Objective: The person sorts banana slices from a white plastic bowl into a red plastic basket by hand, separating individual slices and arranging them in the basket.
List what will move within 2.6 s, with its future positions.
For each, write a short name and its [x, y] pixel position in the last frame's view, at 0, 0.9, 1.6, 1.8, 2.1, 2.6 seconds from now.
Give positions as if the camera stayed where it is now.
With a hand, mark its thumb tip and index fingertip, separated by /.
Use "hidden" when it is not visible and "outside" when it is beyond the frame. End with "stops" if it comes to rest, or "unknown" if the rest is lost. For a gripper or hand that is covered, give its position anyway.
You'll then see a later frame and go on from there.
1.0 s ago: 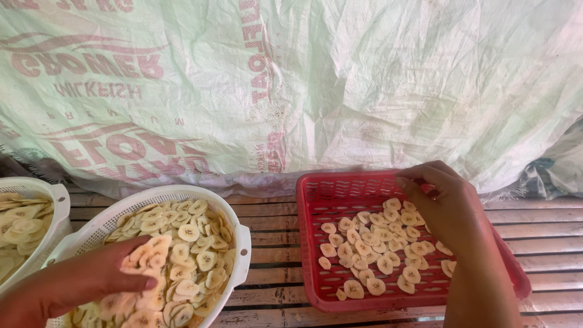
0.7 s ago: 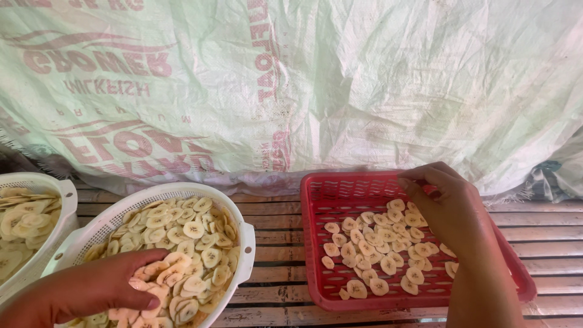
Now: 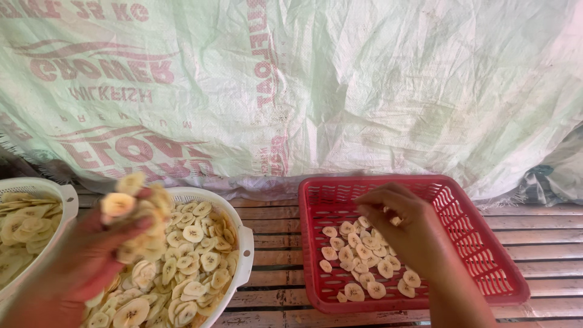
handful of banana slices: [138, 217] [323, 247] [321, 246] [317, 238] [316, 242] [317, 251]
left hand: [152, 212]/[159, 200] [330, 247]/[331, 227] [326, 246]/[324, 222] [320, 238]/[317, 210] [321, 241]/[317, 208] [321, 245]/[320, 221]
right hand: [364, 208]/[360, 204] [374, 195]/[371, 191] [412, 189]/[420, 172] [395, 194]/[392, 182] [338, 228]/[332, 210] [394, 197]/[390, 187]

